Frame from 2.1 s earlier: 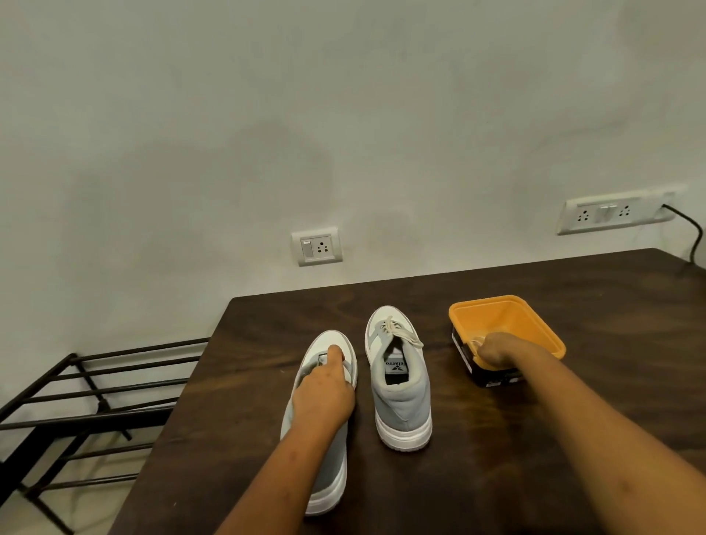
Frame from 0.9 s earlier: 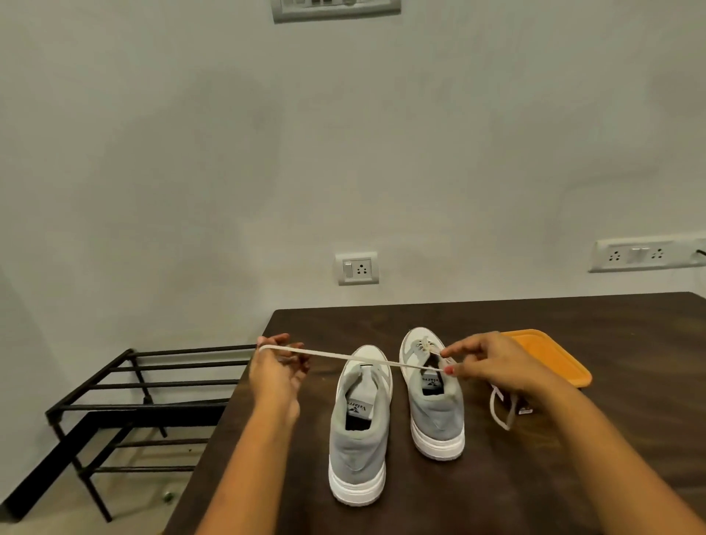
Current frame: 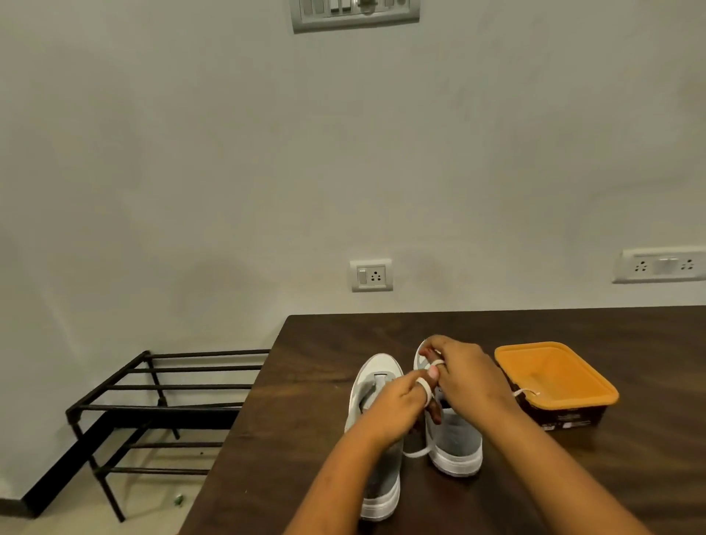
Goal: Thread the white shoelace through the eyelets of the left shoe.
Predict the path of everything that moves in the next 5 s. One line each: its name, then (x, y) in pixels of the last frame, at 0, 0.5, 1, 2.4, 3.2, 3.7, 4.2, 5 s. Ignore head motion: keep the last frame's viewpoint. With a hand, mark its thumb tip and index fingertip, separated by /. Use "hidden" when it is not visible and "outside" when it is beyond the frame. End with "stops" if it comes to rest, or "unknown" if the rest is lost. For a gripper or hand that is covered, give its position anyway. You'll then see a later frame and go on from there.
white shoelace: (426, 388) (407, 354) (401, 401) (452, 483) (441, 484) stops
left hand: (437, 369)/(446, 399) (310, 347)/(327, 358) (281, 363)/(288, 363) (401, 404)/(411, 392) (392, 411)/(387, 378) (391, 415)/(402, 383) (387, 419)/(396, 387) (384, 389)/(389, 390)
right hand: (429, 355)/(418, 347) (509, 346)/(496, 349) (510, 330)/(507, 370) (434, 401)/(424, 389) (421, 375)/(406, 374) (403, 371)/(401, 374) (399, 381)/(398, 385) (394, 387)/(377, 383)

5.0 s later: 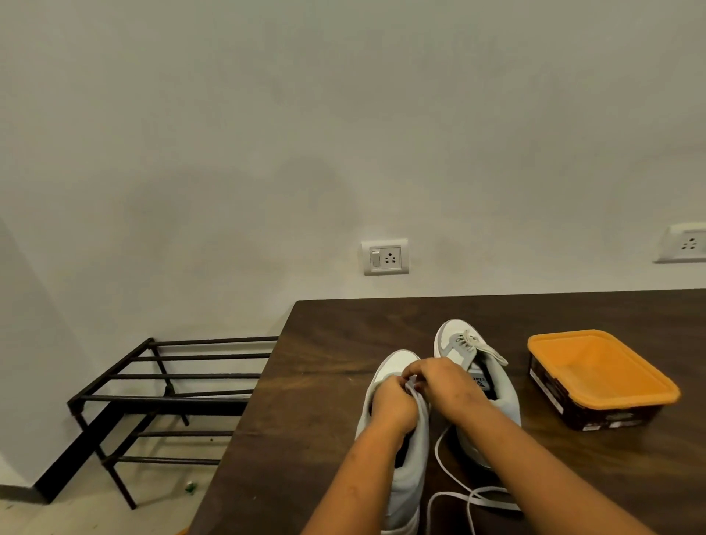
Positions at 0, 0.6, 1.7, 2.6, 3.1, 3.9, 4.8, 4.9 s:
white shoelace: (471, 494) (469, 493) (462, 492) (460, 488) (355, 349) (406, 363) (409, 351) (422, 380)
left hand: (407, 385)/(411, 385) (402, 369)/(400, 366) (401, 370)/(398, 365) (399, 371)/(397, 367) (307, 324)/(305, 319) (397, 341)/(407, 348) (372, 337)/(375, 337) (381, 339)/(379, 337)
right hand: (418, 383)/(398, 378) (420, 378)/(405, 380) (425, 383)/(404, 380) (427, 384)/(405, 382) (428, 386)/(404, 379) (427, 391)/(414, 389) (442, 353)/(417, 344) (448, 382)/(428, 378)

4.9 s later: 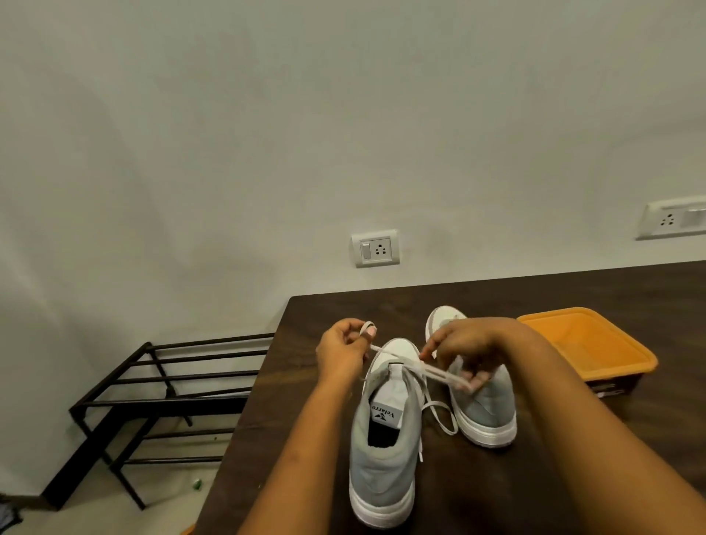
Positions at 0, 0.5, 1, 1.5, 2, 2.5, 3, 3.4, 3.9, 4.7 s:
white shoelace: (414, 364) (425, 373) (436, 411) (436, 407) (437, 417) (436, 422) (437, 435) (435, 452) (438, 453) (443, 444)
grey and white sneaker: (386, 432) (386, 432) (386, 432) (387, 433) (388, 435) (384, 443) (386, 444) (387, 443) (385, 446) (397, 450)
left hand: (372, 327)/(370, 326) (385, 349)/(389, 330) (408, 337)/(421, 332) (402, 359)/(404, 344) (374, 366)/(381, 360) (366, 378)/(378, 373) (371, 376)/(381, 375) (374, 379)/(383, 376) (378, 380)/(386, 378) (381, 383)/(388, 377)
right hand: (438, 364)/(419, 362) (413, 326)/(408, 332) (390, 302)/(376, 326) (431, 329)/(418, 313) (406, 346)/(388, 349) (407, 356)/(387, 352) (395, 372)/(388, 372) (394, 373)/(392, 377) (395, 380)/(395, 371) (395, 377)/(387, 369)

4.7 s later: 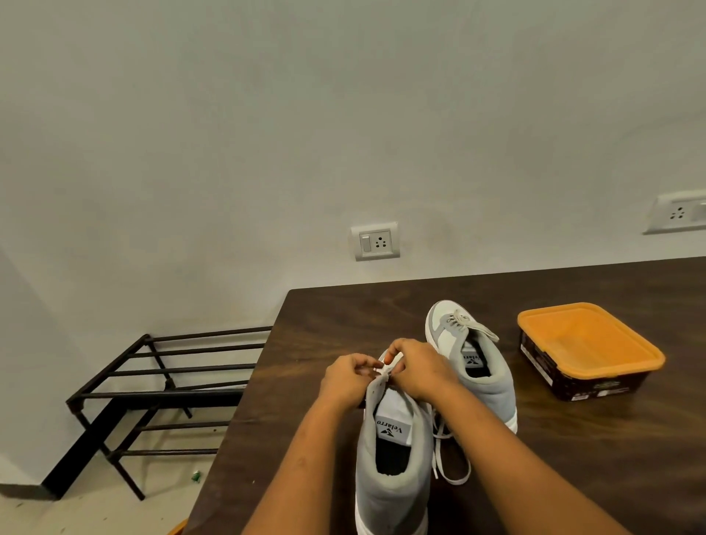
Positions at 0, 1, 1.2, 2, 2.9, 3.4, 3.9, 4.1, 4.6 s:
white shoelace: (441, 441) (445, 432) (445, 433) (377, 353) (366, 345) (351, 374) (407, 378) (408, 376) (426, 372)
left hand: (379, 378)/(386, 373) (390, 382)/(390, 381) (363, 366)/(373, 364) (361, 338)/(376, 342) (343, 325)/(355, 325) (317, 320)/(327, 318) (392, 384)/(388, 385) (389, 377)/(388, 382) (378, 350)/(375, 338)
right hand: (393, 372)/(385, 365) (396, 379)/(391, 366) (399, 390)/(381, 369) (394, 397)/(378, 372) (394, 399)/(375, 373) (394, 392)/(376, 374) (427, 384)/(428, 383) (426, 379)/(425, 381) (444, 361)/(433, 363)

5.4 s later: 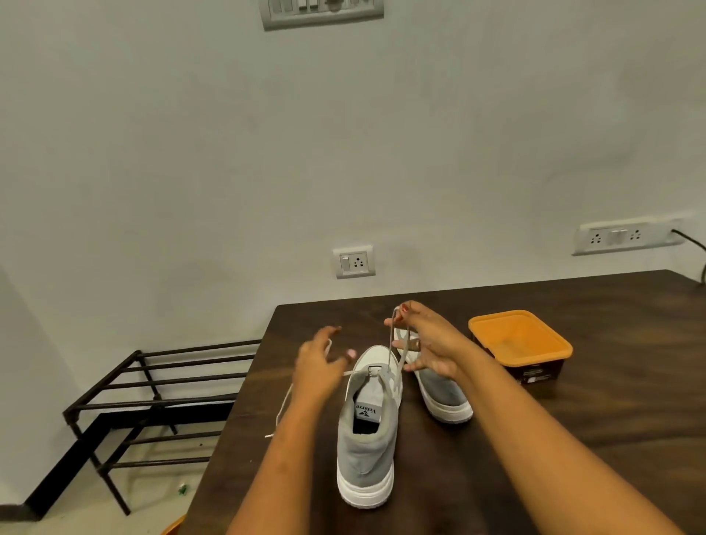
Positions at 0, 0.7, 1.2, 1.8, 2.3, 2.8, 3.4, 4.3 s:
white shoelace: (388, 359) (396, 353) (374, 365) (392, 349) (403, 356) (368, 365) (386, 365) (393, 364)
left hand: (351, 350)/(341, 331) (385, 381)/(369, 372) (313, 338)/(321, 328) (387, 389)/(374, 365) (378, 348)/(383, 341) (308, 326)/(322, 314) (381, 307)/(407, 336) (384, 340)/(392, 345)
right hand: (398, 309)/(391, 320) (418, 287)/(409, 297) (421, 279)/(418, 295) (394, 284)/(391, 300) (406, 297)/(397, 307) (412, 295)/(395, 306) (381, 327)/(373, 333) (402, 342)/(399, 343)

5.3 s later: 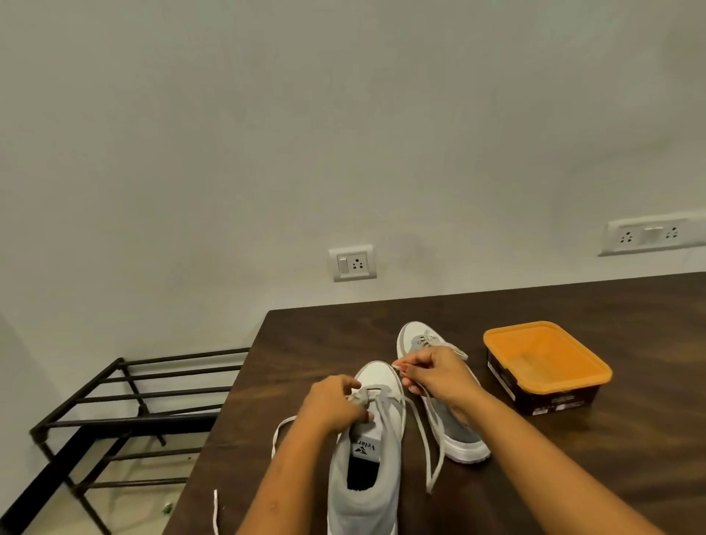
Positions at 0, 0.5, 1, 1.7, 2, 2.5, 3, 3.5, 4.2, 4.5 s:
white shoelace: (410, 404) (370, 392) (362, 397) (278, 436) (328, 382) (344, 378) (364, 399) (331, 392) (351, 391) (353, 357)
left hand: (368, 409)/(364, 387) (348, 410)/(354, 407) (354, 396)/(352, 409) (348, 391)/(352, 397) (285, 357)/(289, 353) (325, 356)/(333, 360) (347, 404)/(349, 416) (310, 378)/(317, 389) (339, 366)/(342, 390) (343, 314)/(339, 296)
right hand: (402, 369)/(392, 369) (366, 392)/(364, 399) (363, 389)/(364, 392) (364, 396)/(352, 390) (370, 395)/(358, 391) (368, 398)/(361, 396) (363, 402)/(354, 395) (362, 405)/(356, 396) (394, 390)/(370, 375) (354, 385)/(346, 391)

